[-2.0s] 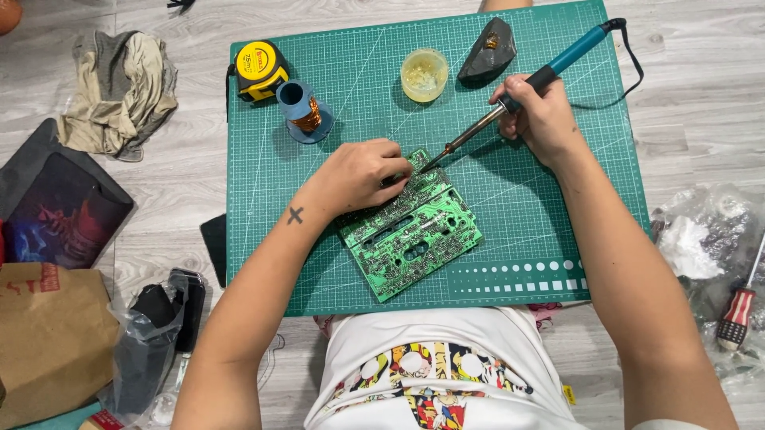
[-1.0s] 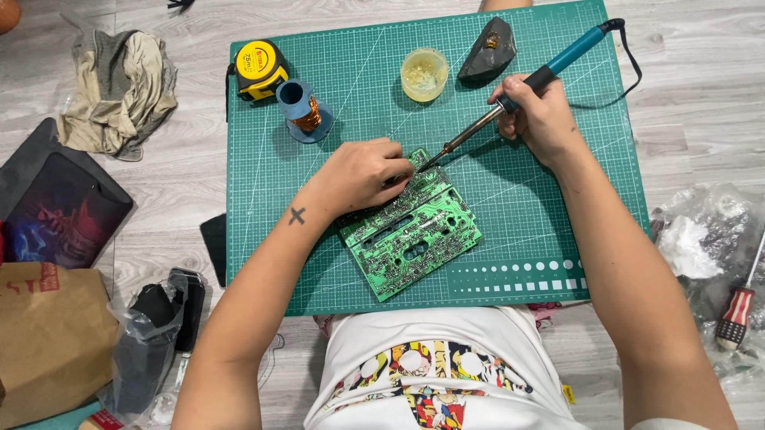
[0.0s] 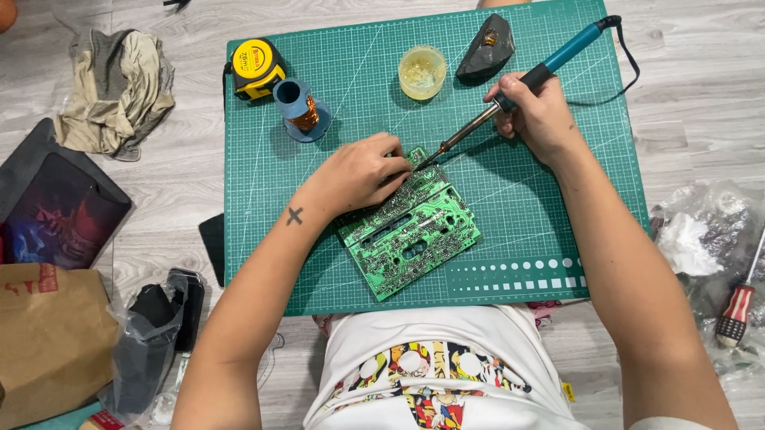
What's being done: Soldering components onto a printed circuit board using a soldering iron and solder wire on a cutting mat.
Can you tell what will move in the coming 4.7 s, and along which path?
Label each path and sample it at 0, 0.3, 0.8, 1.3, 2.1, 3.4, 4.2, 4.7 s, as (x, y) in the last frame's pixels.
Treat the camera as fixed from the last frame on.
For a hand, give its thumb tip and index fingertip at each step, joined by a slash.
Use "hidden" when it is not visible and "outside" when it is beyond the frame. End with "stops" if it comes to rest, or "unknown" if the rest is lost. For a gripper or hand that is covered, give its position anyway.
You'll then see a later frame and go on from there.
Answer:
left hand: (404, 172)/(404, 168) (406, 173)/(406, 171) (406, 171)/(406, 167) (406, 171)/(406, 166) (403, 169)/(402, 165) (407, 172)/(406, 169) (408, 173)/(407, 170) (452, 287)/(469, 268)

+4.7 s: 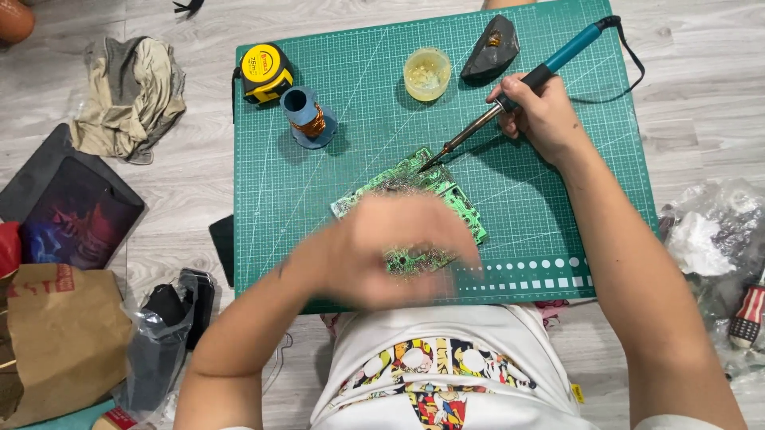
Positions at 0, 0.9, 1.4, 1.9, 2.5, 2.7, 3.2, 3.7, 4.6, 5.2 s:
teal and black soldering iron: (510, 98) (512, 100) (513, 103) (510, 104) (510, 104) (509, 103) (508, 103) (508, 105) (518, 101) (533, 101)
left hand: (451, 288)/(468, 268) outside (406, 288)/(437, 270) (395, 176)/(389, 170) (379, 173)/(381, 168) (376, 171)/(377, 166) (387, 159)/(390, 153) (390, 159)/(394, 154) (382, 170)/(387, 164) (379, 183)/(383, 177)

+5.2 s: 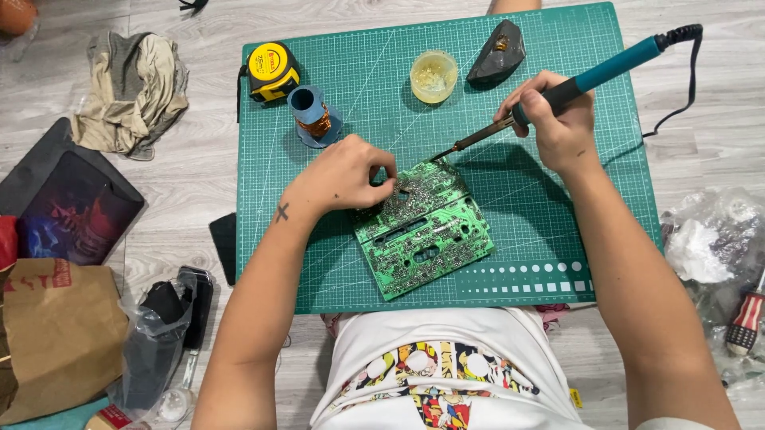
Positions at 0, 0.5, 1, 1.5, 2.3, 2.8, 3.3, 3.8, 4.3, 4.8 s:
teal and black soldering iron: (540, 105) (542, 103) (544, 104) (551, 103) (570, 101) stops
left hand: (385, 183)/(390, 178) (388, 191)/(389, 186) (393, 185)/(388, 180) (381, 175)/(367, 186) (362, 171)/(362, 172) (373, 171)/(374, 170) (376, 172)/(372, 175) (376, 172)/(377, 176) (376, 171)/(383, 174) (361, 169)/(368, 163)
right hand: (522, 94)/(515, 106) (527, 90)/(519, 104) (530, 94)/(522, 107) (535, 82)/(521, 108) (553, 79)/(543, 110) stops

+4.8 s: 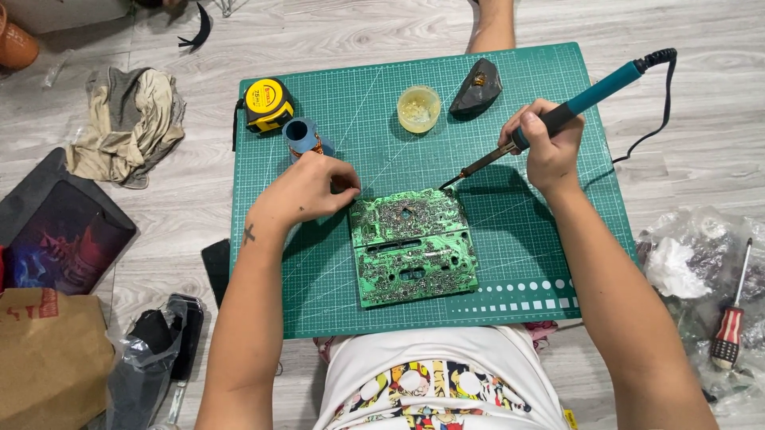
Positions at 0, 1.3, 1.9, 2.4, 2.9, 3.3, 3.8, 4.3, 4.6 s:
teal and black soldering iron: (535, 130) (533, 127) (534, 125) (533, 126) (534, 124) (532, 113) (551, 128) (467, 142) (454, 154)
left hand: (351, 194)/(357, 188) (357, 194)/(365, 187) (358, 193)/(366, 187) (350, 189)/(353, 185) (330, 174)/(332, 169) (350, 176)/(355, 165) (348, 183)/(353, 178) (358, 169)/(359, 167) (380, 179)/(381, 176)
right hand: (526, 110)/(515, 135) (525, 108)/(514, 133) (525, 107)/(514, 132) (525, 108)/(514, 133) (524, 106)/(514, 131) (532, 87)/(522, 108) (568, 105)/(538, 126) (475, 137)/(485, 152) (427, 166)/(423, 156)

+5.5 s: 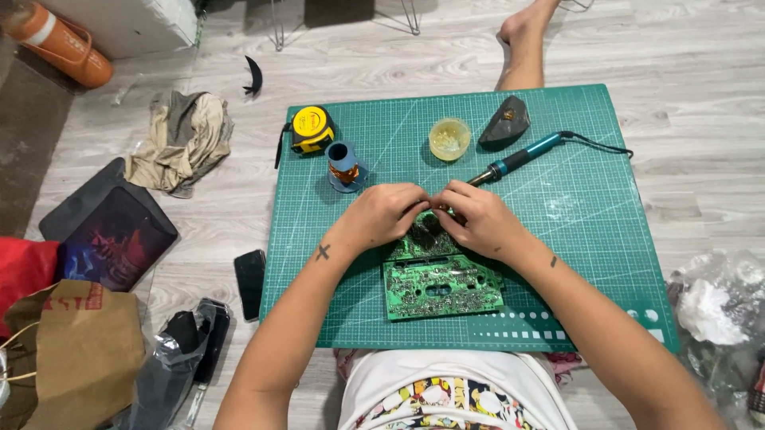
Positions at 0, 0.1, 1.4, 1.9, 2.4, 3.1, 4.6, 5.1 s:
teal tumbler with lid: (139, 407) (139, 407) (139, 407) (139, 407) outside outside (436, 391) (445, 389)
left hand: (423, 202)/(427, 201) (422, 201)/(424, 199) (414, 258)/(414, 206) unknown
right hand: (436, 210)/(437, 208) (438, 215)/(435, 212) (500, 243)/(507, 155) outside (461, 414)/outside (468, 412)/(496, 427) (513, 190)/(504, 161) (515, 180)/(508, 159)

